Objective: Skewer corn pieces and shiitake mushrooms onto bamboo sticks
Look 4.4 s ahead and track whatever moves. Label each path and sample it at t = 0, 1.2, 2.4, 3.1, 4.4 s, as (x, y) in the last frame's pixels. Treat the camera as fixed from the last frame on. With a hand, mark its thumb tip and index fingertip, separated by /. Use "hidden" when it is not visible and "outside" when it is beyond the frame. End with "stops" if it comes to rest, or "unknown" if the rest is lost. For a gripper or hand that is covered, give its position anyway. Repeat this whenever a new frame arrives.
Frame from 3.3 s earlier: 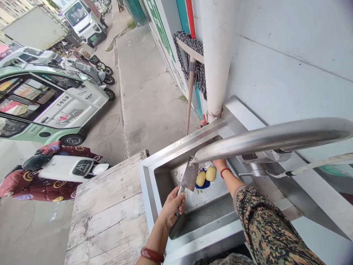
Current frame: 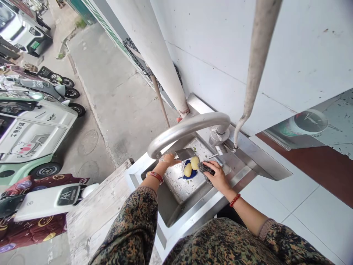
steel cleaver: (184, 154) (177, 185) (169, 166) (172, 182) (131, 218)
steel wool scourer: (205, 169) (179, 165) (203, 169) (178, 162) (187, 185)
left hand: (180, 158)/(175, 161) (175, 206)/(174, 200) (177, 161)/(176, 163) (168, 190)/(168, 192) (144, 236)/(141, 236)
right hand: (205, 171)/(203, 163) (183, 172)/(174, 167) (206, 171)/(202, 164) (185, 164)/(176, 159) (197, 171)/(191, 167)

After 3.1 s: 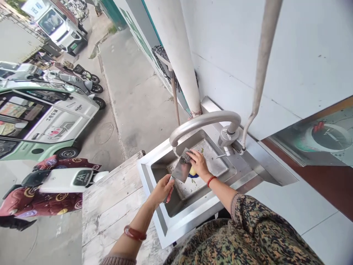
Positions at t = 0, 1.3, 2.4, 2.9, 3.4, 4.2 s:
steel cleaver: (181, 170) (142, 201) stops
steel wool scourer: (187, 155) (210, 169) stops
peeled potato: hidden (200, 167) (180, 164) (182, 158) (181, 155) (178, 163)
left hand: (176, 178)/(175, 181) (148, 219)/(145, 219) (173, 153)/(176, 154) (184, 156)/(181, 151) (181, 154)/(178, 149) (180, 161)/(176, 158)
right hand: (193, 159)/(185, 153) (202, 169)/(197, 165) (179, 156)/(177, 162) (183, 151)/(181, 156) (183, 150)/(181, 154) (181, 160)/(181, 164)

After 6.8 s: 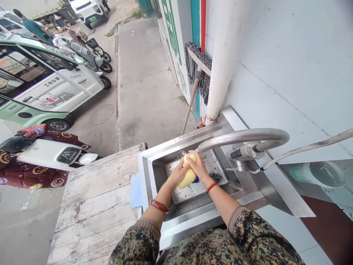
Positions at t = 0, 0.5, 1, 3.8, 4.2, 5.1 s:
peeled potato: (186, 178) (184, 168) (195, 179) hidden (190, 180) (192, 174)
peeled potato: (190, 159) (193, 166) (193, 166) (194, 164) (186, 165) (186, 159)
left hand: (190, 163)/(190, 158) (178, 154)/(185, 158) (188, 166)/(197, 166) unknown
right hand: (190, 157)/(190, 154) (196, 153)/(190, 155) (190, 169)/(195, 158) (198, 155)/(194, 155) (188, 157)/(184, 156) (188, 165)/(186, 162)

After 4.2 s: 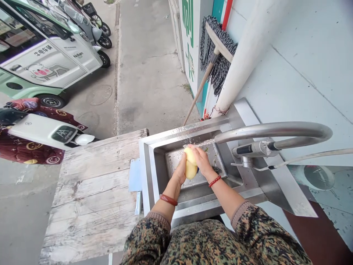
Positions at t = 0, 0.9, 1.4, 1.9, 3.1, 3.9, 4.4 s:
peeled potato: (191, 169) (195, 164) (197, 170) (196, 159) (180, 156) (139, 173) (134, 173)
peeled potato: (190, 155) (191, 148) (197, 159) (190, 154) (183, 164) (137, 182) (133, 183)
blue cloth: (197, 170) (197, 170) (197, 170) (197, 170) hidden (190, 165) (188, 161)
left hand: (185, 151)/(194, 153) (190, 145)/(198, 148) (192, 151)/(197, 152) (196, 159)/(193, 149) (193, 170)/(189, 158) (139, 187)/(143, 174) (138, 184)/(135, 167)
right hand: (194, 147)/(189, 145) (194, 154)/(192, 151) (203, 147)/(200, 154) (199, 149)/(194, 146) (192, 158)/(186, 153) (191, 170)/(192, 167) (191, 160)/(191, 158)

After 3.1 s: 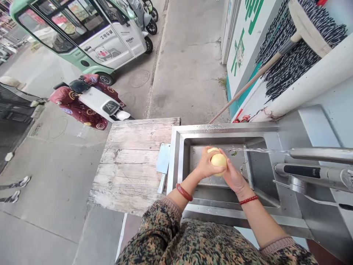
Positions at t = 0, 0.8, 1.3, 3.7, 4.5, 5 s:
peeled potato: (213, 152) (165, 156) (162, 155) (158, 155) stops
peeled potato: (218, 162) (164, 165) (163, 165) (158, 165) stops
blue cloth: hidden (213, 162) (214, 159) (235, 153) (233, 159) (233, 169)
left hand: (224, 170)/(222, 156) (164, 169)/(169, 158) (164, 166)/(165, 150) (213, 146)/(212, 150) (222, 151)/(223, 151) (226, 162)/(221, 156)
right hand: (226, 157)/(218, 150) (212, 168)/(214, 165) (217, 158)/(216, 156) (237, 139)/(228, 142) (224, 170)/(217, 169) (255, 170)/(254, 158)

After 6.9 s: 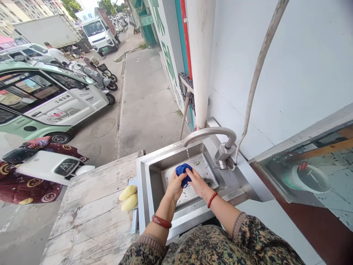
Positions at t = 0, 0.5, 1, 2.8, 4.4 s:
blue cloth: (184, 174) (178, 172) (179, 172) hidden (149, 230)
left hand: (187, 173)/(183, 168) (182, 171)/(179, 167) (183, 170)/(180, 167) (192, 176)/(195, 165) (127, 201)/(148, 185)
right hand: (188, 169)/(184, 165) (197, 165)/(200, 156) (199, 165)/(203, 156) (179, 172)/(180, 171) (145, 206)/(140, 215)

